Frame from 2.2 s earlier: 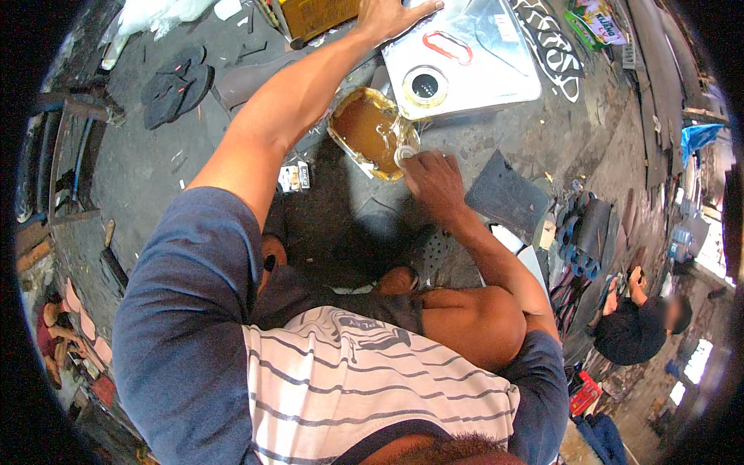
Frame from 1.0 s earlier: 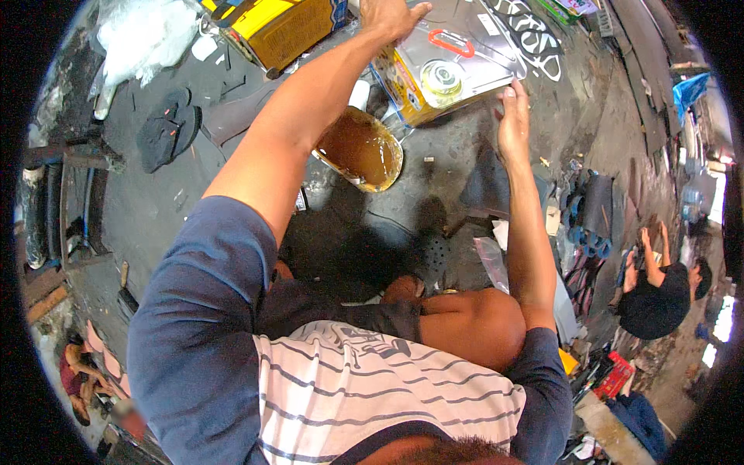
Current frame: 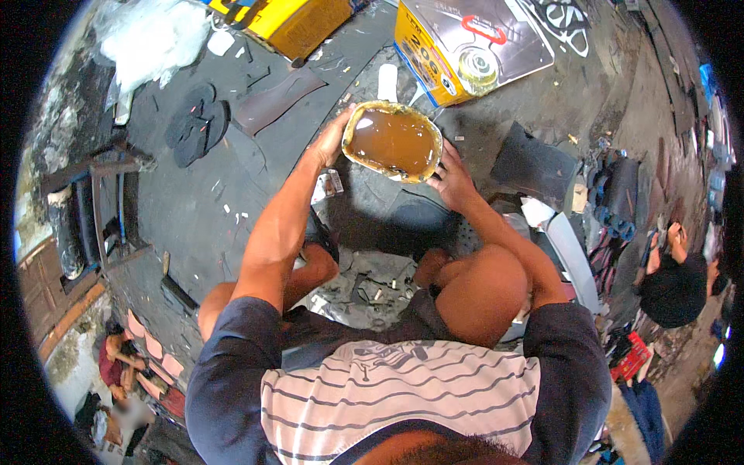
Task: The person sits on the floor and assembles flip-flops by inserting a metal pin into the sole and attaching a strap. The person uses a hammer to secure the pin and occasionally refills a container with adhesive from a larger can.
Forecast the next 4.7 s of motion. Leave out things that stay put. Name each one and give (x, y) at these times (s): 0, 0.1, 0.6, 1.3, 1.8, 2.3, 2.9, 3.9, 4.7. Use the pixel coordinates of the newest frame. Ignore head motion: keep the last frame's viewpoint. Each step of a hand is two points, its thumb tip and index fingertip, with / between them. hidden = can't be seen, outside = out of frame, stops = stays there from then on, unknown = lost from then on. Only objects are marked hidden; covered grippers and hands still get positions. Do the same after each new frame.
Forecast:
open plastic glue container: (392, 142) (392, 147) (256, 339) outside outside outside outside outside outside
left hand: (353, 104)/(369, 112) (345, 110)/(365, 116) (173, 272)/(227, 233) outside/(158, 449) outside outside outside outside outside
right hand: (439, 152)/(437, 139) (448, 151)/(442, 141) (439, 228)/(412, 193) (101, 411)/(110, 407) outside outside outside outside outside

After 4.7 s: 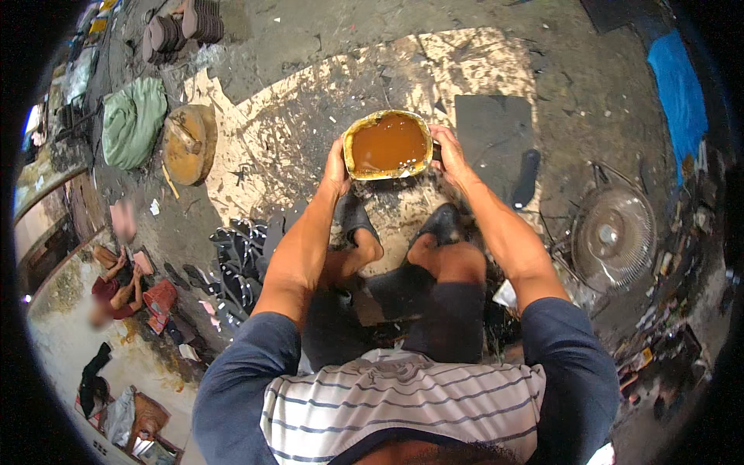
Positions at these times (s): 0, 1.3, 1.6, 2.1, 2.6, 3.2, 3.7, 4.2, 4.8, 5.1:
open plastic glue container: (388, 145) (360, 143) (358, 145) (361, 146) (361, 146) (361, 146) hidden hidden hidden hidden
metal floor fan: (613, 236) (613, 236) (610, 233) (618, 225) (607, 219) hidden hidden hidden hidden hidden
black flip-flop sole: (527, 178) (527, 178) (527, 178) (527, 178) (518, 170) (476, 120) (218, 71) (121, 116) (75, 144) (83, 137)
black flip-flop strap: hidden hidden hidden hidden hidden hidden (217, 335) (148, 289) (123, 285) (108, 263)
left hand: (342, 136)/(360, 133) (302, 140)/(306, 140) (293, 149)/(294, 148) (288, 149)/(290, 146) (266, 151)/(268, 149) (307, 338)/(310, 334) (222, 338)/(225, 330) (138, 282)/(143, 277) (109, 261)/(114, 259) (93, 259)/(98, 256)
right hand: (433, 132)/(426, 127) (599, 273)/(612, 299) (601, 260)/(609, 288) (612, 240)/(614, 274) (507, 184)/(535, 194) (487, 161)/(533, 134) (260, 101)/(280, 49) (127, 112)/(130, 99) (75, 138)/(78, 135) (83, 129)/(87, 126)

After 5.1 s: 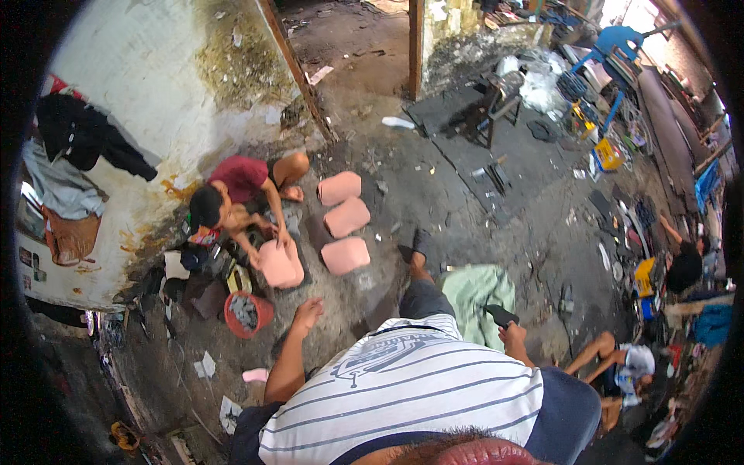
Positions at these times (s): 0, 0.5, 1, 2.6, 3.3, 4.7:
black flip-flop sole: (501, 316) (438, 85) (400, 39) (377, 26) hidden hidden
black flip-flop strap: (324, 356) (337, 236) hidden (353, 23) hidden (482, 242)
left hand: (322, 307)/(323, 304) (348, 221)/(346, 224) (338, 69)/(336, 73) (357, 26)/(357, 30) (392, 49)/(396, 55) (470, 264)/(470, 265)
right hand: (509, 320)/(508, 323) (445, 89)/(445, 91) (403, 34)/(401, 37) (388, 73)/(387, 75) (325, 87)/(323, 90) (319, 312)/(319, 314)

